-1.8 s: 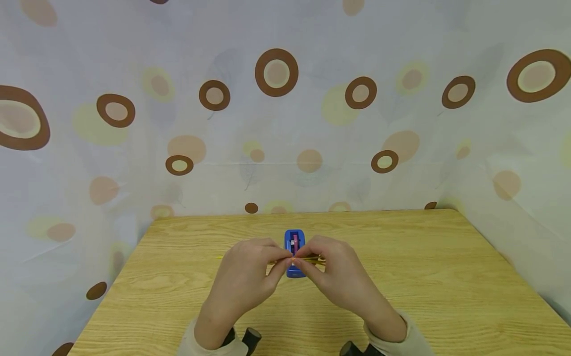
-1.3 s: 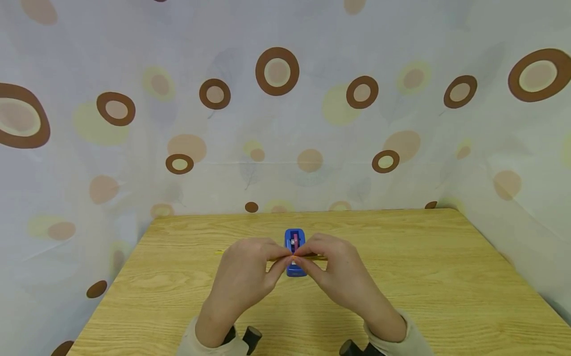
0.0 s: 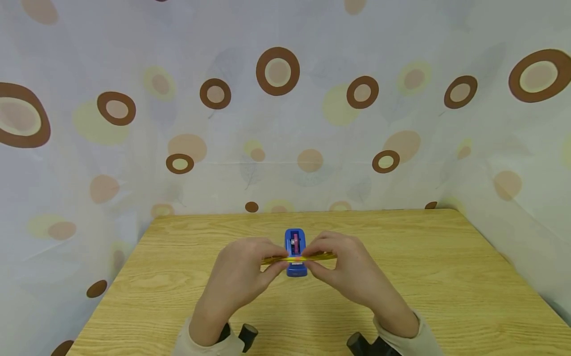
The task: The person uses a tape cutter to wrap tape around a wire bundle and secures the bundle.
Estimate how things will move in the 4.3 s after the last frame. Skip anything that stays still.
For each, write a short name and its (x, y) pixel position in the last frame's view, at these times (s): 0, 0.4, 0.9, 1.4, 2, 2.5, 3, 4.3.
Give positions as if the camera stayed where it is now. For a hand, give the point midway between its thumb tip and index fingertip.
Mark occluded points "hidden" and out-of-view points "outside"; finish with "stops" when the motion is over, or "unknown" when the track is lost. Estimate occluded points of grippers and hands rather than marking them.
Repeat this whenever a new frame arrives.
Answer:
yellow wire bundle: (295, 259) (296, 259) (296, 257) (297, 257) (296, 264) (296, 274) (295, 284) (295, 307)
left hand: (296, 259) (294, 258) (292, 258) (290, 257) (291, 265) (292, 273) (290, 282) (292, 303)
right hand: (309, 260) (312, 259) (316, 257) (318, 256) (316, 262) (315, 271) (313, 280) (312, 303)

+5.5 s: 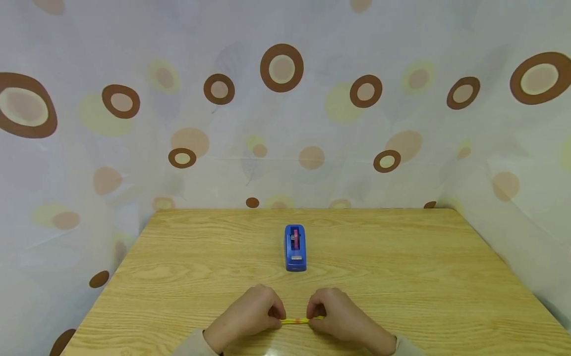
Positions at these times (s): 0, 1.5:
left hand: (290, 318) (294, 301)
right hand: (313, 316) (312, 295)

